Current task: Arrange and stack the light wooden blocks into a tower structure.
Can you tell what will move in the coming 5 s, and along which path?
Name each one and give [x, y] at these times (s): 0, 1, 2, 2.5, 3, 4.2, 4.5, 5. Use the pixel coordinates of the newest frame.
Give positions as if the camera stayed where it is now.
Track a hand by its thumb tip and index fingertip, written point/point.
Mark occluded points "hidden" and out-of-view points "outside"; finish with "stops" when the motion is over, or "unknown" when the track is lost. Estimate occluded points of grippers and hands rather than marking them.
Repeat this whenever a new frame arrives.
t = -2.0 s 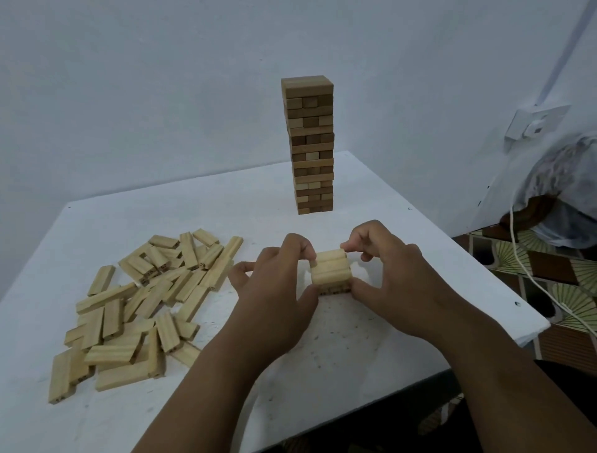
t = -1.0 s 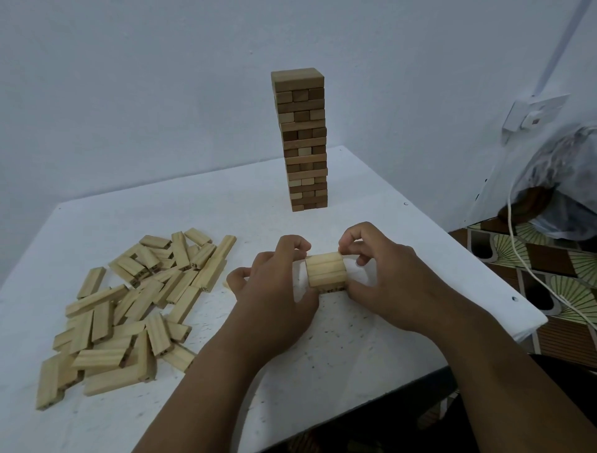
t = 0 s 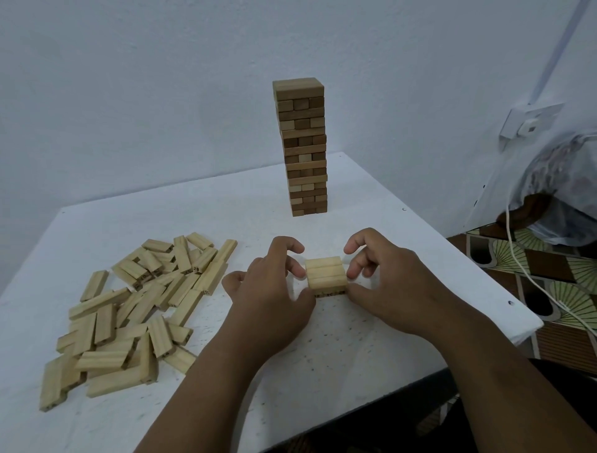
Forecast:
light wooden block: hidden [233, 312] [253, 334] [262, 340] [258, 339] [313, 278] [334, 261] [337, 264]
light wooden block: [182, 360] [179, 360] [237, 340] [253, 337] [252, 338] [302, 279] [322, 263] [324, 266]
light wooden block: [160, 335] hidden hidden [224, 347] [236, 346] [286, 282] [308, 265] [312, 268]
left hand: [314, 281]/[300, 245] [180, 360]/[192, 346] [164, 334]/[192, 323] [221, 344]/[237, 343] [231, 365]/[237, 333] [306, 302]/[285, 257] [327, 278]/[312, 234] [327, 277]/[318, 231]
right hand: [344, 288]/[347, 255] [252, 335]/[242, 325] [238, 359]/[237, 346] [263, 353]/[259, 335] [266, 354]/[257, 339] [307, 302]/[311, 263] [331, 282]/[328, 247] [332, 282]/[330, 248]

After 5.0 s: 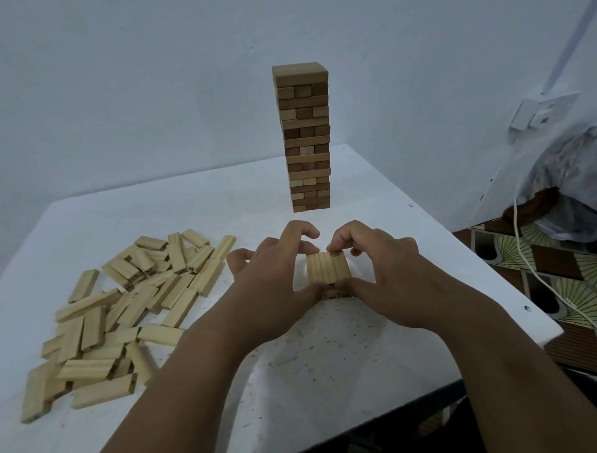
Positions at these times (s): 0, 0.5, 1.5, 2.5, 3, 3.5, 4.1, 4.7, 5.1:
light wooden block: [341, 266] [341, 266] [322, 282] stops
light wooden block: [161, 334] [161, 334] hidden [220, 336] [230, 338] [227, 340] [232, 350] [240, 346] [240, 343]
light wooden block: [141, 361] [141, 361] hidden [142, 375] [179, 370] [198, 367] [210, 360] [219, 354] [224, 355]
light wooden block: [104, 391] [104, 391] hidden hidden [132, 380] [182, 370] [204, 362] [213, 363] [216, 367]
left hand: [331, 279]/[321, 230] [328, 283]/[318, 225] [255, 288]/[256, 277] [129, 364]/[165, 355] [127, 388]/[146, 357] [166, 375]/[187, 357] [189, 366]/[198, 356] [193, 375]/[205, 354] [197, 374]/[209, 356]
right hand: [336, 284]/[334, 248] [337, 285]/[334, 248] [274, 291]/[268, 277] [212, 352]/[204, 344] [225, 353]/[216, 345] [226, 353]/[215, 343] [200, 394]/[216, 352] [211, 392]/[223, 360] [218, 382]/[223, 356]

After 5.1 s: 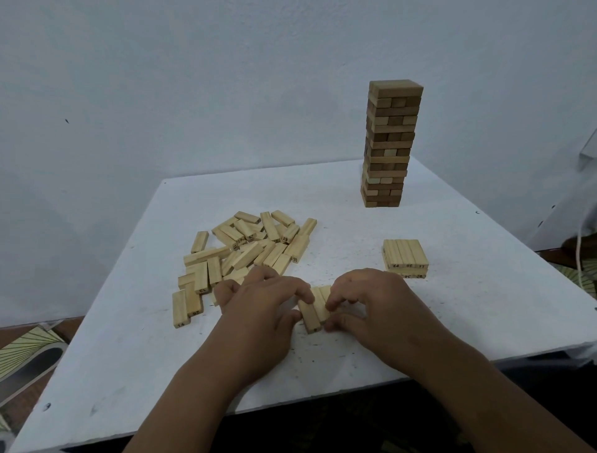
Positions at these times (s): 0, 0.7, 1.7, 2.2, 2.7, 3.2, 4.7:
light wooden block: [329, 299] [324, 303] [334, 283] [402, 226] [404, 237] stops
light wooden block: [320, 304] [325, 315] [336, 294] [405, 235] [407, 245] stops
light wooden block: [309, 315] [325, 328] [337, 307] [407, 245] [409, 254] stops
left hand: [295, 317]/[310, 301] [310, 334]/[313, 318] [323, 323]/[316, 293] [399, 249]/[393, 221] [401, 252]/[398, 224] [389, 266]/[380, 213] [391, 263]/[382, 230]
right hand: [319, 321]/[319, 305] [339, 340]/[324, 314] [359, 320]/[351, 286] [411, 256]/[428, 224] [418, 260]/[429, 229] [408, 263]/[428, 219] [410, 258]/[420, 229]

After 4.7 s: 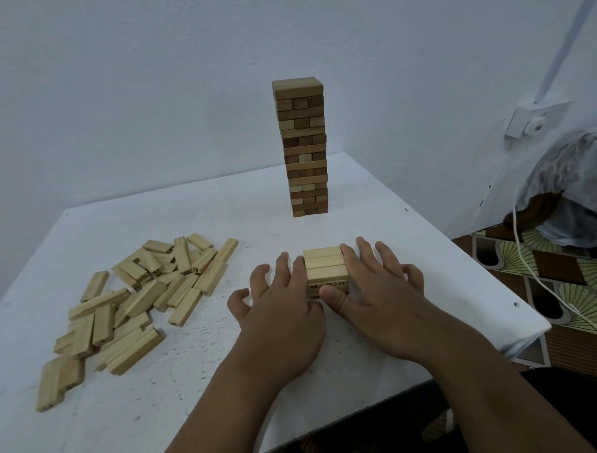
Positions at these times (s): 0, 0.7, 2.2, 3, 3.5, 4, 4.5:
light wooden block: [185, 306] hidden [244, 295] [271, 327] [272, 342] [266, 353] [269, 344]
light wooden block: hidden hidden [241, 341] [251, 372] [250, 357] [251, 356] [254, 345]
light wooden block: hidden hidden [212, 349] [235, 349] [232, 357] [235, 357] [237, 347]
left hand: [308, 285]/[300, 246] [209, 293]/[220, 271] [193, 335]/[218, 319] [244, 381]/[240, 331] [250, 382]/[245, 325] [245, 384]/[246, 329] [252, 375]/[243, 316]
right hand: [321, 281]/[341, 239] [245, 296]/[240, 266] [255, 323]/[242, 307] [264, 346]/[260, 347] [264, 365]/[266, 364] [251, 394]/[254, 358] [256, 381]/[256, 342]

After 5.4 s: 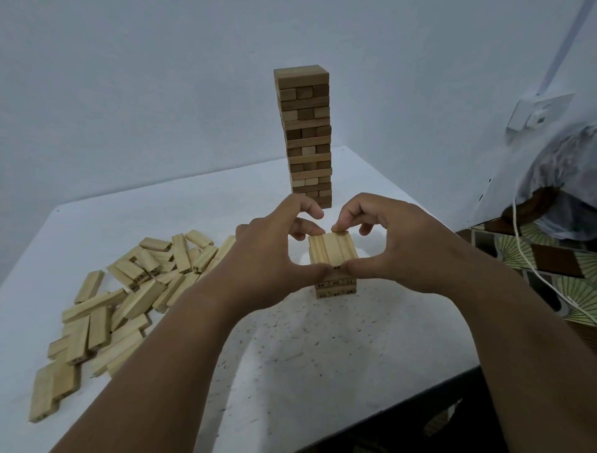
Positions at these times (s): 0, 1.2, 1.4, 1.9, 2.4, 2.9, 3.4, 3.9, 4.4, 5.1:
light wooden block: hidden hidden hidden [121, 361] [141, 368] [205, 352] [208, 356] [215, 358] [224, 354] [206, 348]
light wooden block: hidden hidden hidden hidden [102, 360] [169, 354] [191, 353] [203, 351] [211, 339] [212, 360]
light wooden block: [128, 330] [128, 330] [128, 330] [128, 330] [128, 330] [128, 330] [159, 337] [191, 344] [196, 348] [219, 372]
left hand: [338, 269]/[321, 217] [337, 278]/[319, 206] [294, 277]/[282, 214] [123, 354]/[125, 352] [89, 374]/[112, 354] [163, 353]/[182, 360] [117, 351]/[144, 323] [162, 350]/[190, 328] [178, 360]/[204, 323] [199, 388]/[208, 351]
right hand: [337, 270]/[339, 229] [336, 274]/[336, 228] [332, 261]/[336, 224] [202, 340]/[190, 321] [161, 371]/[140, 347] [196, 360]/[216, 346] [213, 352]/[214, 348] [205, 361]/[211, 340] [225, 369]/[215, 321] [220, 365]/[216, 349]

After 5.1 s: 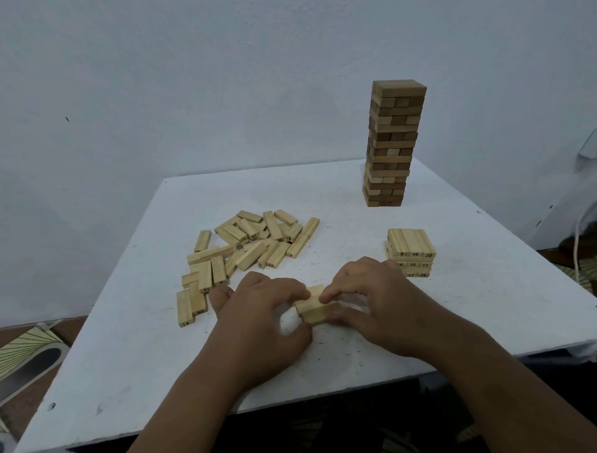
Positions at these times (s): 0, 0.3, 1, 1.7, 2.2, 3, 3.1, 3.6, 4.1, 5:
light wooden block: [313, 292] [317, 295] [317, 295] [318, 296] [353, 236] [419, 222] stops
light wooden block: [314, 304] [318, 307] [318, 307] [318, 307] [353, 247] [422, 229] stops
light wooden block: [318, 315] [319, 320] [318, 320] [319, 320] [355, 261] [426, 237] [427, 238] stops
left hand: [310, 320]/[311, 297] [302, 324]/[317, 296] [300, 322]/[307, 302] [305, 326]/[307, 305] [344, 270]/[330, 243] [408, 248]/[399, 217] [414, 245]/[400, 214] [402, 225]/[388, 206] [422, 233]/[394, 215] [312, 215]/[315, 212]
right hand: [321, 309]/[315, 298] [326, 328]/[321, 296] [325, 326]/[326, 300] [331, 325]/[324, 300] [367, 275]/[375, 241] [421, 249]/[438, 217] [422, 251]/[437, 218] [454, 219]/[438, 207] [448, 239]/[428, 218] [342, 230]/[340, 207]

